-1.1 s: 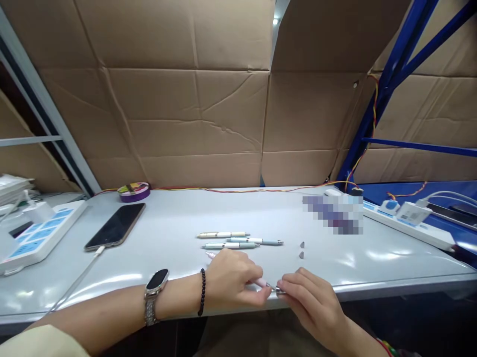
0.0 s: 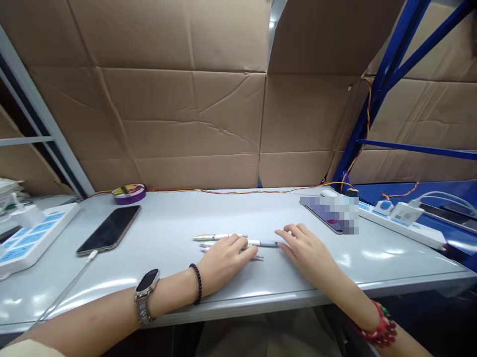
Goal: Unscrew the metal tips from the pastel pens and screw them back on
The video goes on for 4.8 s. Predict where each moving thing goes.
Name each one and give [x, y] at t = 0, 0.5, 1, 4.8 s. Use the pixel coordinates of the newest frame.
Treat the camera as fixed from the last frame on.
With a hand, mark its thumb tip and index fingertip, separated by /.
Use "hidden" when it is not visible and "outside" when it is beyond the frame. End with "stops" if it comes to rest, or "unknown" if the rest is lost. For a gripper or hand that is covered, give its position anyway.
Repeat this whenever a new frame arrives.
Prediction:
left hand: [250, 256]/[251, 253] [262, 301]/[277, 289] [263, 297]/[285, 277] unknown
right hand: [281, 240]/[278, 236] [277, 279]/[273, 284] [288, 272]/[279, 278] unknown

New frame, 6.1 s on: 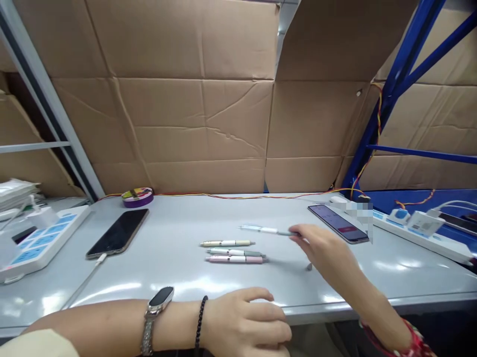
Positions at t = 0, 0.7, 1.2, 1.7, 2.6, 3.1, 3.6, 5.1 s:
light blue pen: [268, 230] [254, 282] [251, 274] [247, 279] [244, 279] [244, 281] [243, 269] [248, 279]
metal pen tip: hidden [283, 289] [278, 275] [274, 281] [273, 283] [277, 286] hidden [326, 255]
left hand: outside/[277, 354] [266, 285]/[256, 287] [259, 279]/[269, 278] [267, 285]/[249, 289] [265, 284]/[246, 291] [266, 284]/[246, 294] [264, 275]/[259, 268] [254, 284]/[248, 285]
right hand: [294, 237]/[290, 236] [282, 292]/[287, 293] [281, 282]/[278, 279] [278, 286]/[272, 288] [279, 287]/[272, 288] [285, 289]/[279, 290] [325, 241]/[339, 258] unknown

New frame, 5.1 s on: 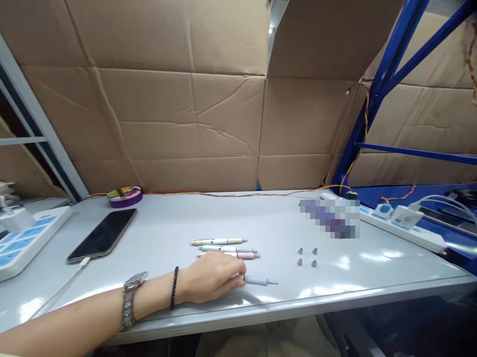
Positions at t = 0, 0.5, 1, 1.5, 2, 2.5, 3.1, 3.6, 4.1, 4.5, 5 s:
light blue pen: [238, 278] [243, 300] [239, 288] [237, 268] [236, 265] [237, 267] [237, 268] [237, 270] [237, 273] [243, 284] [246, 298]
metal pen tip: [314, 263] [314, 263] [314, 263] [295, 264] [274, 265] [265, 267] [265, 268] [265, 271] [266, 274] [275, 281] [271, 261]
left hand: [244, 282]/[239, 283] [245, 306]/[239, 299] [246, 293]/[238, 290] [239, 271]/[235, 273] [240, 269]/[235, 273] [240, 271]/[236, 275] [241, 272]/[236, 276] [241, 274]/[236, 276] [241, 275]/[237, 277] [244, 284]/[250, 276] outside/[227, 328]

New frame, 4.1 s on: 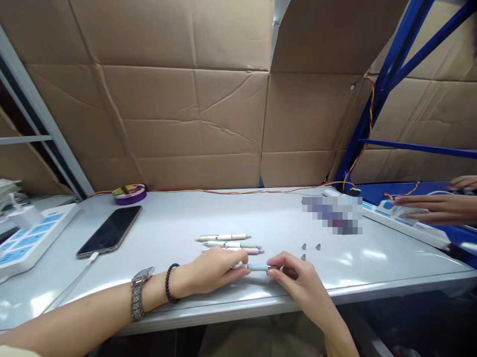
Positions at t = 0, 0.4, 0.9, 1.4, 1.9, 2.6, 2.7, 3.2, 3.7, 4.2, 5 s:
pink pen: [234, 252] [234, 252] [234, 252] [234, 252] [234, 252] [234, 252] [234, 252] [242, 253] [246, 263] stops
light blue pen: [243, 267] [251, 276] [255, 289] [254, 295] [254, 294] [293, 239] [286, 242] [274, 242] stops
metal pen tip: [271, 268] [280, 274] [276, 255] [274, 255] [276, 254] [283, 260] [284, 261] [290, 266] stops
metal pen tip: [303, 257] [303, 257] [303, 257] [303, 257] [303, 257] hidden hidden hidden [303, 255] [287, 263] [276, 269]
left hand: [247, 269]/[242, 271] [250, 276]/[255, 269] outside/[234, 319] outside/[236, 323] outside/[236, 320] [239, 256]/[248, 248] [237, 252]/[242, 247] [243, 252]/[244, 255] [245, 264]/[245, 267] [246, 263]/[245, 268] [249, 268]/[244, 273]
right hand: [269, 267]/[266, 268] [257, 276]/[254, 275] [269, 258]/[264, 270] [268, 258]/[262, 273] [269, 258]/[263, 272] [299, 247]/[297, 243] [287, 250]/[282, 243] [303, 249]/[300, 239] [301, 258]/[302, 259] [287, 267]/[284, 265] [277, 261]/[271, 267]

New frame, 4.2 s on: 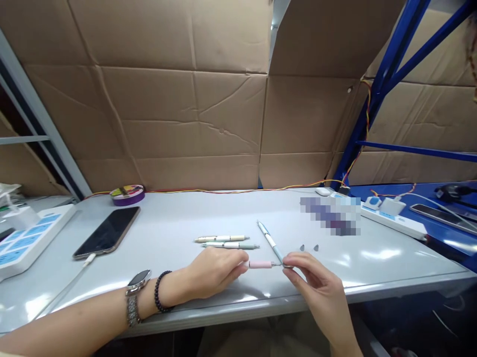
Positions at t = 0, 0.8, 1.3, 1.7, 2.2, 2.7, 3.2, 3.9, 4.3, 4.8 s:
pink pen: [243, 265] [244, 268] [243, 270] [246, 268] [256, 299] [257, 301] [307, 254] [285, 244] stops
pale green pen: [230, 245] [230, 245] [230, 245] [230, 245] [230, 245] [230, 245] [230, 245] [232, 248] [242, 264] [243, 259]
metal pen tip: [285, 265] [274, 271] [276, 272] [276, 262] [272, 248] [268, 247] [349, 258] [317, 265] [301, 268] [301, 268]
metal pen tip: [302, 248] [302, 248] [302, 248] [302, 248] [302, 248] [302, 248] [302, 248] hidden hidden [278, 258]
left hand: [245, 265]/[243, 269] [247, 270]/[242, 274] [246, 268]/[243, 273] [247, 268]/[246, 275] outside/[264, 328] outside/[257, 328] [248, 302]/[263, 281] [236, 248]/[232, 247] [238, 264]/[241, 267] [243, 258]/[241, 264]
right hand: [285, 269]/[282, 267] [275, 262]/[269, 269] [273, 272]/[266, 259] [272, 274]/[264, 266] [263, 261]/[261, 277] [259, 265]/[256, 277] [318, 248]/[317, 253] [288, 244]/[281, 238] [304, 246]/[303, 245] [281, 261]/[277, 259]

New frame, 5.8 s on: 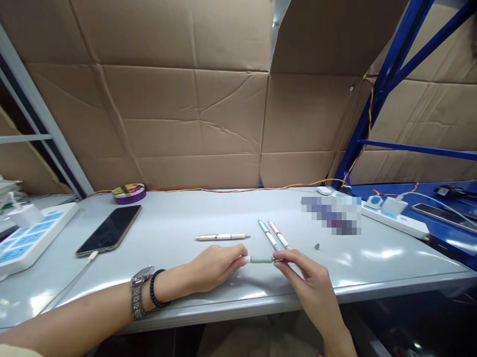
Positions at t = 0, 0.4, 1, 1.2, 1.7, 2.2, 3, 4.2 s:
pale green pen: [244, 260] [247, 263] [248, 265] [251, 271] [254, 296] [254, 296] [284, 243] [277, 241]
cream pen: [222, 237] [222, 237] [222, 237] [222, 237] [222, 237] [222, 237] [222, 237] [240, 258]
metal pen tip: [317, 246] [317, 246] [317, 246] [317, 246] [317, 246] [317, 246] hidden [273, 259]
metal pen tip: [276, 260] [279, 263] [279, 267] [287, 270] [272, 249] [273, 247] [305, 262] hidden
left hand: [246, 259]/[243, 264] [247, 261]/[245, 267] [248, 263]/[245, 268] [247, 271]/[249, 273] outside/[255, 322] outside/[254, 321] [242, 257]/[251, 241] [241, 258]/[242, 260]
right hand: [278, 261]/[273, 261] [277, 261]/[271, 254] [281, 265]/[278, 277] [265, 277]/[259, 263] [265, 260]/[257, 276] [264, 260]/[258, 272] [286, 250]/[289, 250] [275, 263]/[271, 259]

